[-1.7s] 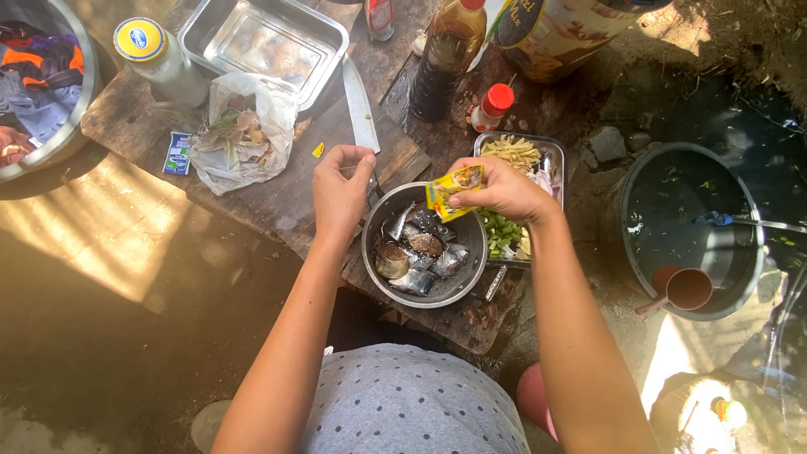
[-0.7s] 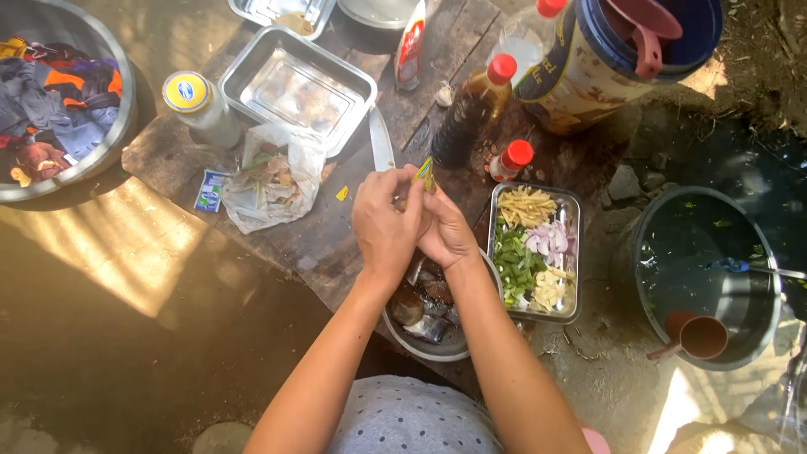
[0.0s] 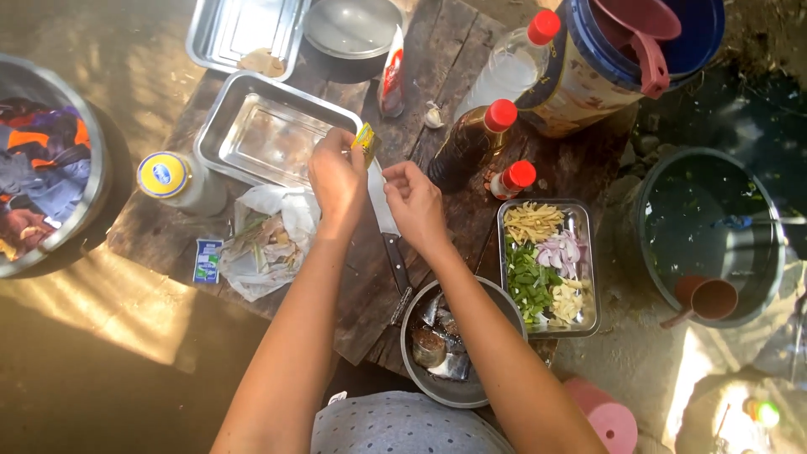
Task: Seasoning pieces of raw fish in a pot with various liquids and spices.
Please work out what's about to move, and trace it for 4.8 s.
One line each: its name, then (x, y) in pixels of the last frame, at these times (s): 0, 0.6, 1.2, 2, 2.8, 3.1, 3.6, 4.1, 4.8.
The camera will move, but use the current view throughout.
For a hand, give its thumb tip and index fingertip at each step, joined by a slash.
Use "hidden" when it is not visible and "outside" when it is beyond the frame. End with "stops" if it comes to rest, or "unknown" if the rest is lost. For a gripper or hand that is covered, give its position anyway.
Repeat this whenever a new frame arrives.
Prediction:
yellow seasoning packet: (364, 139) (397, 140) (418, 150) (414, 150) (415, 161) stops
small clear spice bottle: (504, 185) (504, 185) (504, 185) (504, 185) (504, 185) (504, 185) (487, 191) (431, 235) (385, 233)
red spice bottle cap: (521, 174) (521, 174) (521, 174) (521, 174) (521, 174) (521, 174) (491, 186) (445, 228) (397, 220)
left hand: (355, 143)/(351, 139) (393, 148)/(387, 141) (411, 157)/(407, 155) (409, 173)/(409, 156) (401, 178)/(389, 148) (408, 196)/(400, 172) (411, 220)/(410, 205) (439, 239)/(426, 208) (401, 246)/(385, 220)
right hand: (387, 187)/(388, 175) (421, 189)/(419, 186) (427, 194)/(423, 192) (476, 185)/(500, 157) (476, 192)/(499, 165) (486, 186)/(514, 158) (483, 201)/(500, 165) (433, 224)/(460, 218) (384, 241)/(391, 193)

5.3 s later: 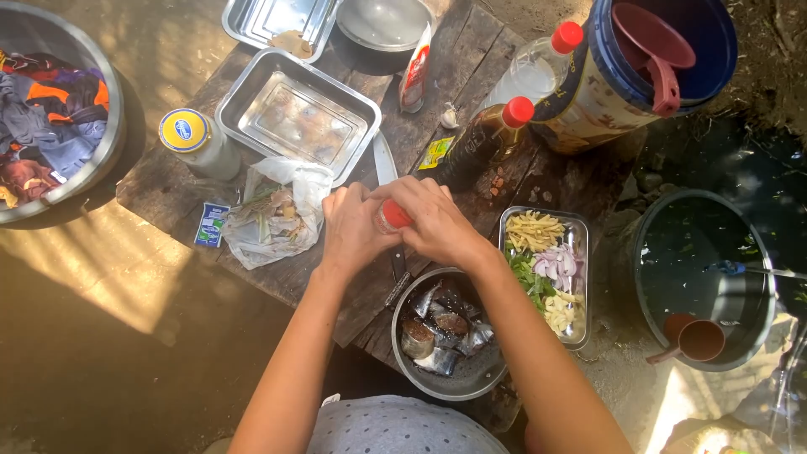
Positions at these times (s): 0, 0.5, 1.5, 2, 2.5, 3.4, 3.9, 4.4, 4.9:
small clear spice bottle: (385, 218) (383, 211) (368, 195) (379, 185) (408, 199) (405, 195) (397, 185) (396, 199) (398, 208)
red spice bottle cap: (396, 213) (402, 200) (417, 213) stops
left hand: (401, 233)/(389, 194) (397, 229)/(378, 192) (389, 199)/(347, 183) (392, 189)/(363, 160) (416, 211)/(404, 173) (419, 215)/(419, 192) (418, 217)/(420, 192) (413, 228)/(416, 201) (403, 227)/(399, 193)
right hand: (406, 234)/(379, 197) (390, 207)/(407, 183) (419, 223)/(422, 195) (423, 199)/(408, 179) (426, 217)/(412, 201) (439, 235)/(426, 218) (428, 234)/(417, 215) (418, 243)/(412, 223) (434, 246)/(425, 225)

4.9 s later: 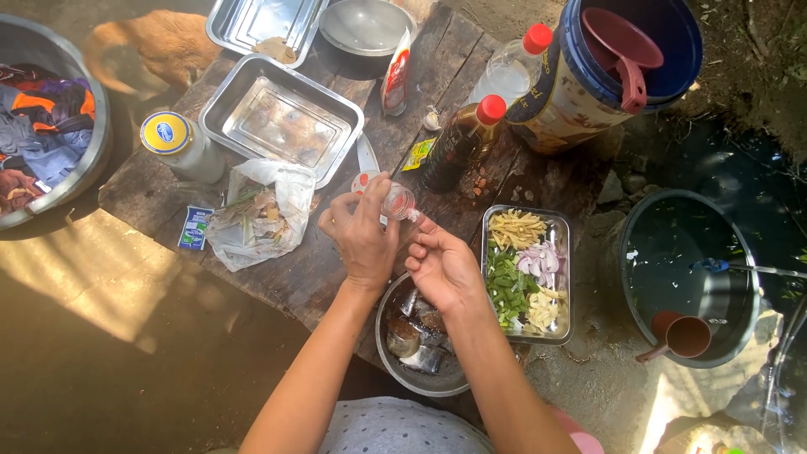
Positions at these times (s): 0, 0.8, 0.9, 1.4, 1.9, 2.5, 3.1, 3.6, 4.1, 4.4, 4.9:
small clear spice bottle: (386, 197) (389, 232) (390, 238) (394, 257) (389, 254) (392, 249) (389, 244) (364, 238) (327, 241) (348, 228) (360, 202)
red spice bottle cap: (408, 200) (408, 200) (408, 200) (408, 200) (408, 200) (408, 200) (408, 200) (408, 200) (408, 200) (410, 198) (402, 172)
left hand: (391, 215)/(386, 180) (393, 247)/(384, 212) (393, 252)/(386, 220) (395, 266)/(388, 240) (390, 267)/(382, 238) (395, 264)/(387, 234) (392, 258)/(383, 226) (377, 247)/(356, 218) (347, 247)/(313, 226) (366, 239)/(337, 211) (377, 213)/(357, 179)
right hand: (423, 234)/(414, 214) (420, 293)/(413, 298) (422, 294)/(416, 296) (429, 307)/(435, 306) (442, 314)/(439, 307) (441, 304)/(439, 297) (449, 297)/(443, 293) (427, 234)/(433, 227) (407, 240)/(401, 212) (416, 218)/(406, 180) (394, 185)/(403, 160)

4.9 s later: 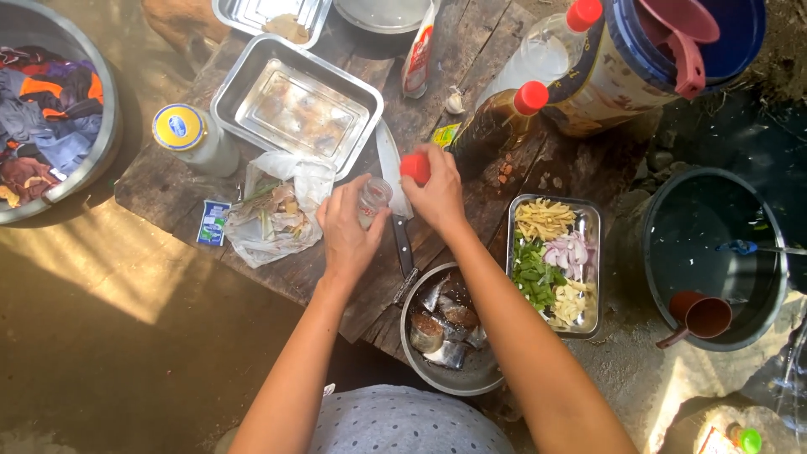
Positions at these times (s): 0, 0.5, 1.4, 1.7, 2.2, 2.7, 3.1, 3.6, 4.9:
small clear spice bottle: (371, 202) (390, 184) (413, 180) (414, 183) (418, 190) (412, 187) (432, 205) (456, 198) (510, 157)
red spice bottle cap: (415, 168) (413, 172) (439, 176) (439, 181) (444, 191) (435, 185) (462, 184) (485, 178) (524, 144)
left hand: (389, 213)/(367, 177) (405, 202)/(381, 144) (423, 204)/(418, 150) (423, 205)/(419, 151) (427, 214)/(418, 161) (421, 207)/(410, 157) (452, 228)/(448, 209) (463, 222)/(458, 160) (427, 180)/(423, 145)
right hand: (406, 180)/(415, 154) (414, 190)/(392, 147) (433, 171)/(443, 165) (436, 167)/(447, 182) (438, 200)/(451, 132) (430, 205)/(436, 155) (445, 168)/(461, 144) (462, 169)/(500, 150) (522, 161)/(531, 165)

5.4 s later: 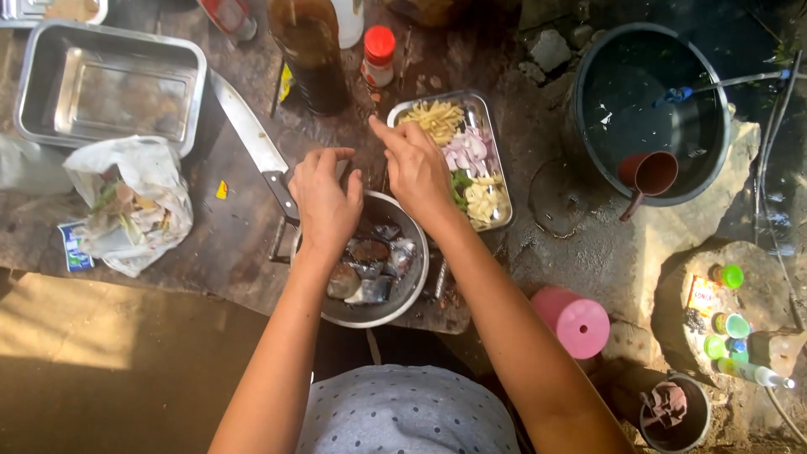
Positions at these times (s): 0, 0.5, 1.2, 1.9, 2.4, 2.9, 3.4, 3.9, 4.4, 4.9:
metal pot of fish pieces: (361, 259) (361, 259) (361, 259) (361, 259) (361, 259) (361, 259) (380, 280) (417, 231) (448, 221) (448, 221)
steel tray of chopped vegetables: (450, 161) (450, 161) (447, 170) (451, 165) (448, 168) (469, 170) (467, 154) (491, 133) (436, 164) (313, 208)
left hand: (357, 175)/(346, 151) (381, 205)/(391, 189) (398, 203)/(411, 188) (387, 212)/(396, 195) (359, 218)/(362, 195) (318, 231)/(292, 207) (312, 223)/(309, 231) (344, 191)/(346, 200) (359, 184)/(330, 174) (271, 247)/(259, 214)
right hand: (386, 151)/(374, 127) (441, 195)/(446, 175) (486, 218)/(490, 205) (493, 212)/(510, 199) (507, 201)/(513, 191) (533, 203)/(537, 189) (537, 192)/(539, 181) (573, 186)/(576, 177) (538, 188)/(537, 175) (428, 215)/(425, 196)

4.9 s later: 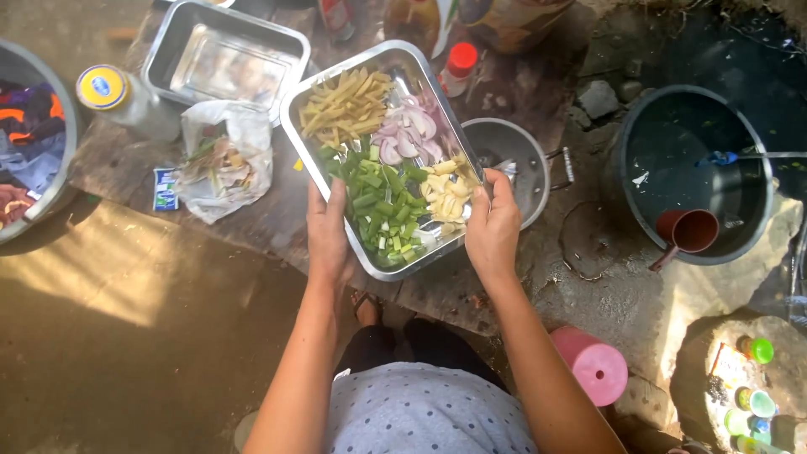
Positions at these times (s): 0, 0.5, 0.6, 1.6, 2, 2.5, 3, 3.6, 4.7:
steel tray of chopped vegetables: (382, 159) (362, 160) (365, 160) (401, 161) (365, 171) (350, 172) (353, 168) (356, 165) (360, 163)
pinch of garlic slices: hidden hidden hidden (472, 178) (491, 156) (470, 171) hidden hidden hidden
left hand: (339, 182)/(333, 156) (315, 173)/(319, 145) (319, 172)/(327, 147) (351, 173)/(350, 148) (314, 182)/(319, 161) (297, 182)/(301, 161) (301, 179)/(302, 153) (306, 176)/(305, 149) (312, 172)/(314, 150)
right hand: (482, 189)/(483, 174) (443, 194)/(442, 182) (446, 194)/(448, 187) (477, 185)/(487, 169) (482, 163)/(494, 162) (484, 170)/(478, 166) (474, 183)/(469, 181) (441, 176)/(441, 170) (462, 151)/(471, 139)

